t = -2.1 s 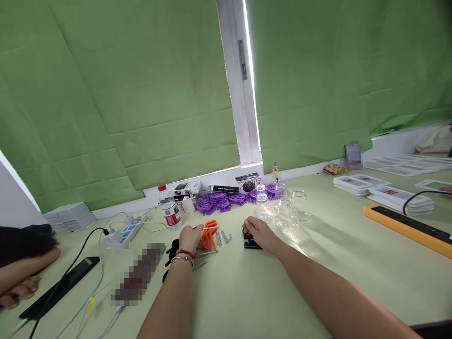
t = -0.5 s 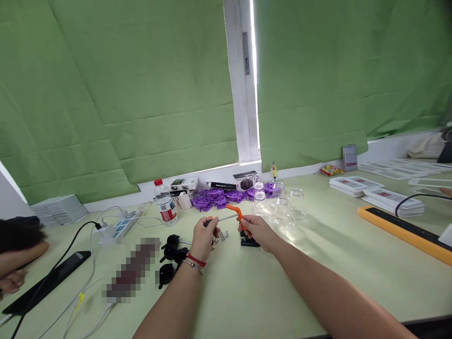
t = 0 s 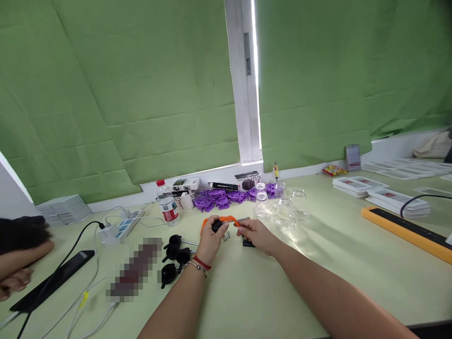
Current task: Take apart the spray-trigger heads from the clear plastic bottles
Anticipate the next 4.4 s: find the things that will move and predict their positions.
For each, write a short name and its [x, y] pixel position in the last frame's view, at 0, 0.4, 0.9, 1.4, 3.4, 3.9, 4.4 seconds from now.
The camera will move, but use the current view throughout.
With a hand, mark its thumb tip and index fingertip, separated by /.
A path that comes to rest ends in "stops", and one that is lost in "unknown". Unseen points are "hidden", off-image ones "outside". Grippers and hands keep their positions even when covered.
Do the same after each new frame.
black spray head with thin tube: [217, 226] [219, 228] [223, 233] [211, 225] hidden hidden hidden
orange trigger lever: [227, 219] [226, 224] [227, 226] [216, 218] [205, 224] stops
left hand: [228, 223]/[223, 220] [229, 223]/[224, 220] [220, 219]/[224, 219] [206, 215]/[208, 216] unknown
right hand: [238, 228]/[235, 233] [237, 232]/[236, 239] [236, 234]/[231, 237] [234, 241]/[229, 242] [209, 231]/[211, 228] [201, 233]/[207, 232] [248, 215]/[248, 218]

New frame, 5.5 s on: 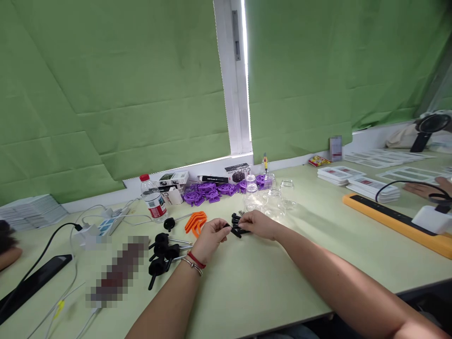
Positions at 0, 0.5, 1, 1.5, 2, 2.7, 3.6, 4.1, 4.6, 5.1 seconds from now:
black nozzle tube: [235, 232] [226, 236] [225, 235] [225, 234] [226, 234] [226, 234] [225, 235] [225, 235] [226, 238] [221, 248]
small metal nozzle tip: hidden hidden hidden hidden hidden [253, 216] [227, 222] [227, 226] hidden hidden
left hand: [233, 228]/[230, 228] [228, 226]/[224, 228] [229, 228]/[227, 229] [232, 231]/[228, 230] [233, 232]/[230, 230] [233, 233]/[230, 231] [233, 232]/[231, 231] [233, 233]/[231, 232] [233, 233]/[231, 233] [225, 246]/[223, 241]
right hand: [241, 225]/[240, 229] [248, 215]/[243, 218] [246, 216]/[243, 219] [244, 214]/[242, 217] [231, 225]/[226, 228] [252, 219]/[254, 218] [231, 226]/[226, 221] [231, 225]/[229, 227] [232, 230]/[227, 236] [249, 211]/[243, 211]

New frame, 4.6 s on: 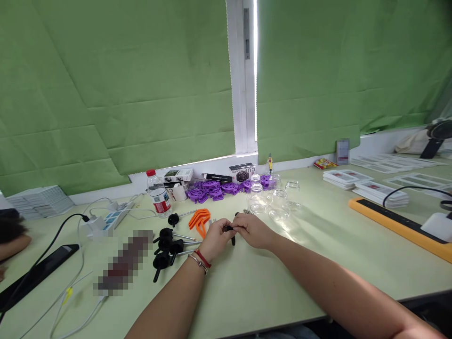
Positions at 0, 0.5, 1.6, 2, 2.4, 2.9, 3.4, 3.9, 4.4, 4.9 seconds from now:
black nozzle tube: [232, 235] [227, 245] [223, 257] stops
black nozzle tube: [250, 229] [250, 229] [241, 230] [238, 232] [232, 235] stops
left hand: [238, 231]/[236, 231] [229, 244]/[227, 238] [228, 233]/[227, 227] [235, 230]/[236, 234] stops
right hand: [236, 228]/[231, 234] [253, 211]/[248, 210] [246, 233]/[244, 232] [246, 216]/[241, 216] [250, 219]/[246, 222] [248, 215]/[245, 218] [250, 217]/[247, 220] [236, 226]/[230, 230] [256, 208]/[252, 210] [260, 219]/[255, 215]

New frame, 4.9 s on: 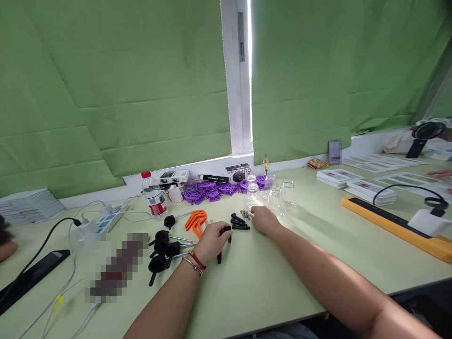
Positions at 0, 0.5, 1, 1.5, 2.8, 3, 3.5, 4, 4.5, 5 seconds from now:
black nozzle tube: [228, 234] [228, 235] [228, 235] [230, 246] [227, 255] stops
black nozzle tube: [242, 227] [242, 227] [242, 227] [242, 227] [232, 237] stops
small metal nozzle tip: [251, 215] [227, 220] [228, 226] hidden hidden hidden hidden hidden hidden hidden
right hand: [257, 219]/[252, 215] [231, 225]/[225, 218] [234, 229]/[229, 231] [250, 210]/[245, 209] [248, 213]/[243, 215] [248, 218]/[243, 217] [247, 219]/[244, 222] [235, 230]/[230, 235] [247, 208]/[243, 209] [252, 218]/[248, 215]

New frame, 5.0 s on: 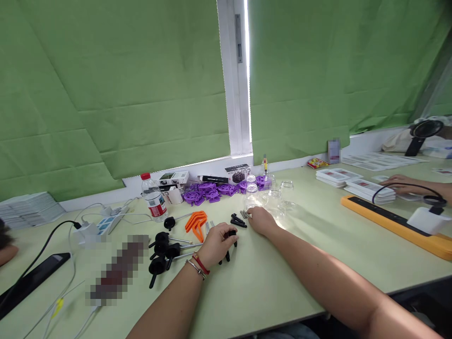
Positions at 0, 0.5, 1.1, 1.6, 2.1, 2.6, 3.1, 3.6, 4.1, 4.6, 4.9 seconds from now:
black nozzle tube: [234, 239] [234, 239] [235, 240] [237, 241] [237, 243] [237, 249] [234, 255] stops
black nozzle tube: [239, 223] [239, 223] hidden hidden hidden [238, 223] [236, 225] [233, 227] [236, 239] stops
small metal nozzle tip: [248, 215] [242, 218] [233, 223] [231, 228] hidden hidden hidden hidden hidden hidden hidden
left hand: [238, 236]/[240, 234] [237, 236]/[240, 233] [238, 235]/[237, 239] [238, 236]/[231, 234] [239, 236]/[232, 234] [236, 239]/[237, 239] [234, 240]/[232, 239] [231, 229]/[232, 225] [237, 232]/[238, 232] stops
right hand: [252, 218]/[248, 216] [257, 222]/[250, 214] [236, 232]/[229, 221] [237, 231]/[227, 227] [238, 236]/[233, 238] [245, 222]/[243, 223] [243, 228]/[247, 229] [241, 225]/[238, 227] [243, 218]/[240, 220] [242, 218]/[241, 223] [242, 219]/[241, 223]

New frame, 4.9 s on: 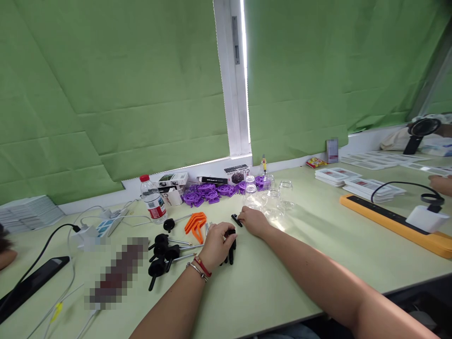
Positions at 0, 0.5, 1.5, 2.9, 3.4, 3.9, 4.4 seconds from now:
small metal nozzle tip: hidden hidden hidden hidden [244, 217] [240, 217] [235, 217]
right hand: [241, 219]/[241, 224] [240, 220]/[240, 225] [240, 221]/[236, 218] [238, 221]/[233, 224] [245, 220]/[245, 222] [255, 220]/[251, 219] [236, 223]/[231, 215]

